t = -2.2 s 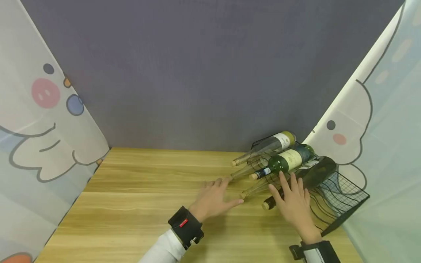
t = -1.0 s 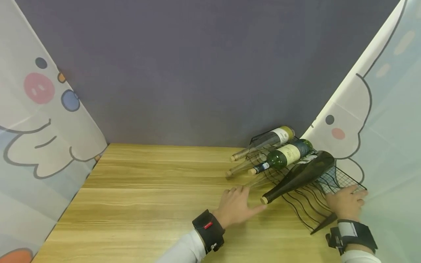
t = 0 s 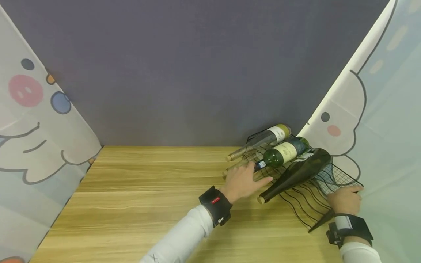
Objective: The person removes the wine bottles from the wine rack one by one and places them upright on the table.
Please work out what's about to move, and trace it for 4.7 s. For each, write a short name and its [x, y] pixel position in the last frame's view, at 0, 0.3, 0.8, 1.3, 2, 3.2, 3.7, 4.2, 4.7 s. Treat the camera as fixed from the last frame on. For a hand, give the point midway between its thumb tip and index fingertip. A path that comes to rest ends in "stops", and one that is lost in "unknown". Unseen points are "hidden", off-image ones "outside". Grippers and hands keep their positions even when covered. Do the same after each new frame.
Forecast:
clear wine bottle with white and gold label: [264, 140] [264, 140] [264, 140] [264, 139] [263, 139] [256, 142] [249, 146] stops
left hand: [264, 174] [261, 164] [249, 151] [248, 160] [240, 158] [234, 159] [228, 165] [231, 163] [229, 169]

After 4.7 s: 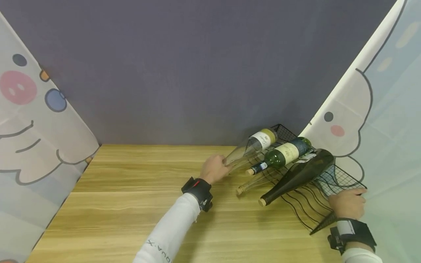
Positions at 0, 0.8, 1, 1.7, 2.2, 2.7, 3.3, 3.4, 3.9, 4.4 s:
clear wine bottle with white and gold label: [247, 148] [241, 147] [238, 150] [230, 146] [213, 148] [197, 146] [188, 148] [188, 148] [182, 151] [178, 155]
left hand: [229, 170] [221, 173] [220, 174] [209, 171] [193, 173] [175, 172] [166, 172] [165, 172] [160, 175] [158, 178]

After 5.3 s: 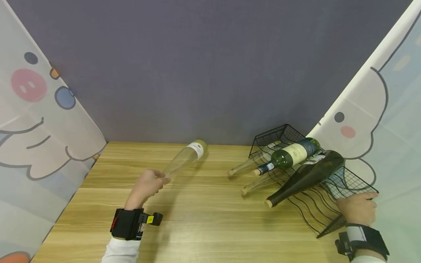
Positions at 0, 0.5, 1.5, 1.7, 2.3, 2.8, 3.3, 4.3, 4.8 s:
clear wine bottle with white and gold label: [184, 159] [185, 159] [187, 161] [186, 160] [181, 152] [179, 152] [181, 153] [191, 155] [192, 154]
left hand: [164, 180] [165, 181] [164, 178] [162, 173] [150, 152] [145, 148] [152, 149] [200, 172] [200, 158]

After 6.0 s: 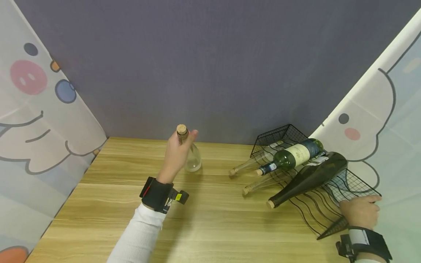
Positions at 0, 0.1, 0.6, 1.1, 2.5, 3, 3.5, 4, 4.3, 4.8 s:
clear wine bottle with white and gold label: [190, 153] [190, 154] [189, 161] [191, 164] [189, 154] [180, 151] [174, 149] [167, 148] [160, 147] [142, 146]
left hand: [192, 136] [192, 135] [194, 136] [200, 140] [194, 133] [184, 129] [176, 127] [167, 126] [159, 124] [137, 121]

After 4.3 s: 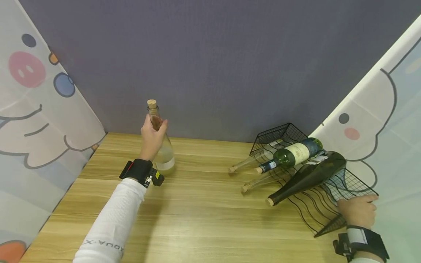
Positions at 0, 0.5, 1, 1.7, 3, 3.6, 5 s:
clear wine bottle with white and gold label: [161, 144] [143, 142] [136, 140] [132, 140] stops
left hand: [160, 120] [138, 117] [128, 116] [124, 115] [110, 91] [153, 91] [240, 139]

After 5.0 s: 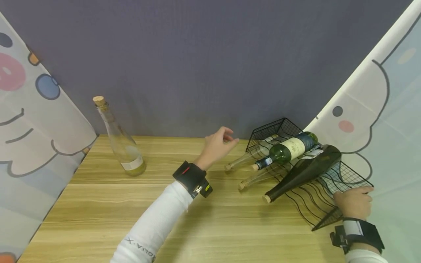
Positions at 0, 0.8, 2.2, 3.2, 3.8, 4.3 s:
green wine bottle with cream and blue label: [289, 150] [289, 150] [286, 151] [284, 153] [282, 154] [278, 155]
left hand: [236, 137] [258, 156] [262, 172] [263, 167] [261, 168] [260, 172]

